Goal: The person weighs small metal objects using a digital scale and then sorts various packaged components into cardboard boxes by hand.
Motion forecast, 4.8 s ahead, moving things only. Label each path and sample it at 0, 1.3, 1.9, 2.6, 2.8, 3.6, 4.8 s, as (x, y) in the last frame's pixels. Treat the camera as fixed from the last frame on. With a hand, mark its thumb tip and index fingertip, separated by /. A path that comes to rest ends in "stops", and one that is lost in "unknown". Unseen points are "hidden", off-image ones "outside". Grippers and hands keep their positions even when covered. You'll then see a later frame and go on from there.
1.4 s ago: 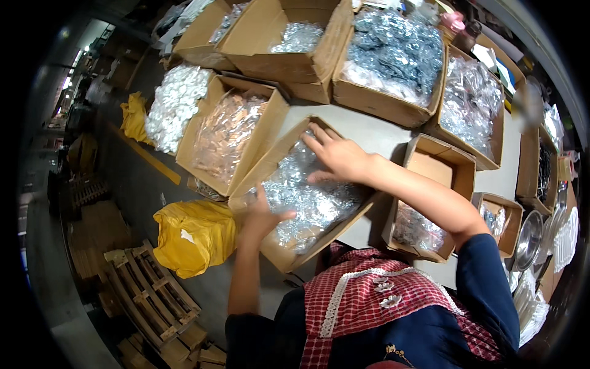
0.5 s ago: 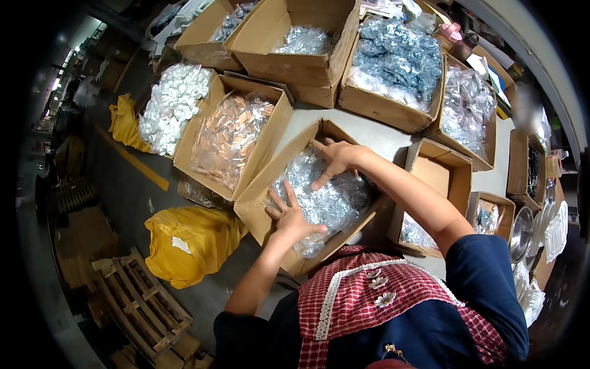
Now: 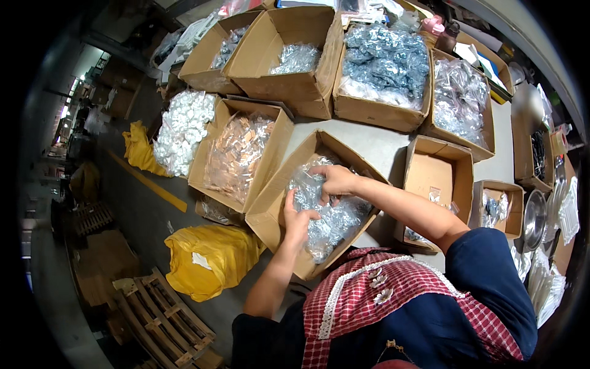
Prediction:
bunch of clear hardware packets: (309, 189) (457, 122) (463, 120) (463, 120) (463, 120) hidden hidden
bunch of clear hardware packets: hidden (352, 206) (318, 201) (327, 190) (357, 156) (461, 119) (461, 119)
left hand: (319, 215)/(302, 187) (437, 124)/(454, 103) (318, 241)/(295, 194) (329, 209)/(317, 180) (350, 179)/(341, 144) (432, 119)/(443, 94) (329, 212)/(320, 186)
right hand: (325, 202)/(309, 175) (468, 143)/(472, 119) (341, 214)/(316, 162) (349, 208)/(325, 174) (374, 179)/(355, 133) (474, 141)/(471, 108) (385, 197)/(379, 186)

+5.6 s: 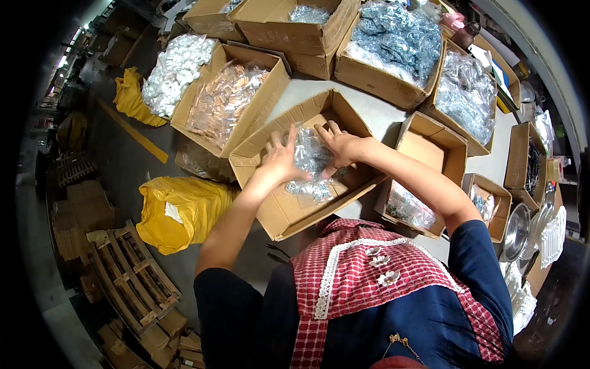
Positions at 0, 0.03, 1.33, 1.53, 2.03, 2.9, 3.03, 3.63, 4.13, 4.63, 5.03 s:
bunch of clear hardware packets: (312, 161) (312, 162) (480, 78) (459, 108) (456, 106) (456, 106) (456, 106) hidden hidden hidden hidden
small handful of clear hardware packets: hidden hidden hidden hidden (326, 148) (335, 145) (332, 146) (333, 166) (389, 113) (449, 100) (460, 107)
left hand: (305, 181)/(288, 126) (305, 185)/(289, 129) (466, 88)/(469, 73) (452, 119)/(449, 95) (313, 151)/(307, 123) (345, 161)/(336, 133) (335, 154)/(332, 137) (331, 172)/(335, 161) (389, 116)/(388, 108) (446, 121)/(455, 102) (333, 93)/(330, 72)
right hand: (330, 176)/(318, 126) (331, 179)/(317, 127) (480, 94)/(482, 68) (463, 120)/(463, 90) (467, 121)/(472, 100) (462, 120)/(472, 98) (446, 119)/(453, 96) (437, 117)/(439, 96) (432, 105)/(438, 87) (468, 95)/(469, 90) (472, 119)/(471, 107)

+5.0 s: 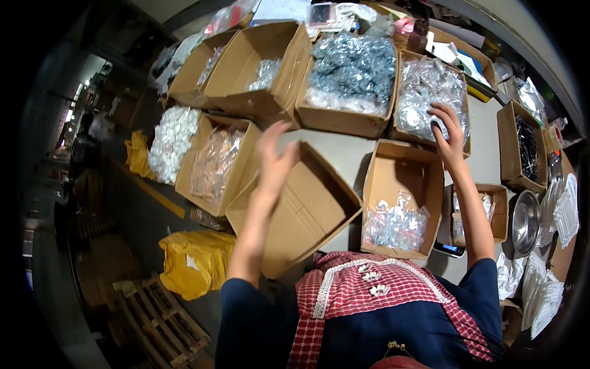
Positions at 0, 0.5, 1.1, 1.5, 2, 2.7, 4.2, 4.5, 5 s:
shallow cardboard box: (295, 208) (295, 198) (292, 174) (289, 181) stops
deep cardboard box with red print: (258, 69) (258, 69) (258, 69) (258, 69) (261, 72) (279, 75) (238, 81) (241, 84) (266, 87)
pile of bagged metal pins: (265, 75) (265, 75) (265, 75) (265, 75) (261, 83) (277, 83) (237, 100) (235, 120) (269, 124)
left hand: (292, 147)/(286, 128) (274, 232)/(282, 232) (252, 219)/(263, 224) (233, 169)/(236, 159) (219, 148)/(225, 144) (259, 37)/(258, 26) (177, 87)/(176, 88) (185, 99)/(185, 99) (237, 171)/(228, 162)
right hand: (435, 125)/(430, 113) (350, 214)/(341, 187) (313, 215)/(311, 211) (259, 119)/(248, 104) (248, 119)/(245, 112) (242, 116)/(240, 105) (249, 154)/(263, 128) (241, 58)/(246, 57) (244, 59)/(241, 58)

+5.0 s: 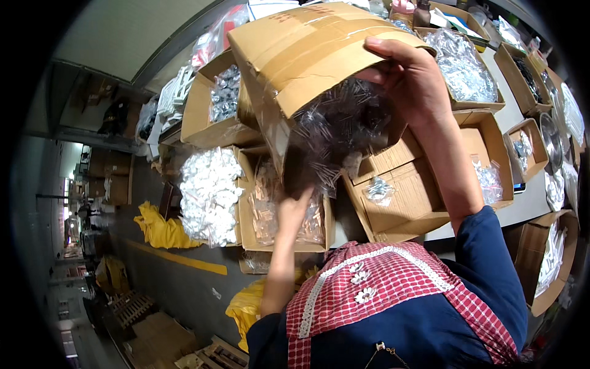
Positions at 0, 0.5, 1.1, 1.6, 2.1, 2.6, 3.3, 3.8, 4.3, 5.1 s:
deep cardboard box with red print: (327, 88) (353, 95) (372, 102) (382, 143) (375, 129) (390, 100) (563, 237) (529, 304) (501, 310) outside
pile of bagged metal pins: (339, 129) (364, 149) (389, 195) (392, 185) (395, 176) (397, 167) (397, 167) (397, 167) (397, 167) hidden
left hand: (312, 195)/(289, 190) (312, 201)/(301, 185) (347, 210)/(325, 194) (304, 201)/(311, 189) (285, 106)/(293, 106) (243, 70)/(257, 63) (345, 218)/(344, 205) (340, 250)/(335, 237) (396, 181)/(412, 162) (430, 355)/(435, 359)
right hand: (379, 40)/(364, 40) (450, 60)/(439, 56) (484, 86)/(472, 75) (474, 177)/(474, 156) (472, 173)/(457, 149) (476, 129)/(467, 118) unknown

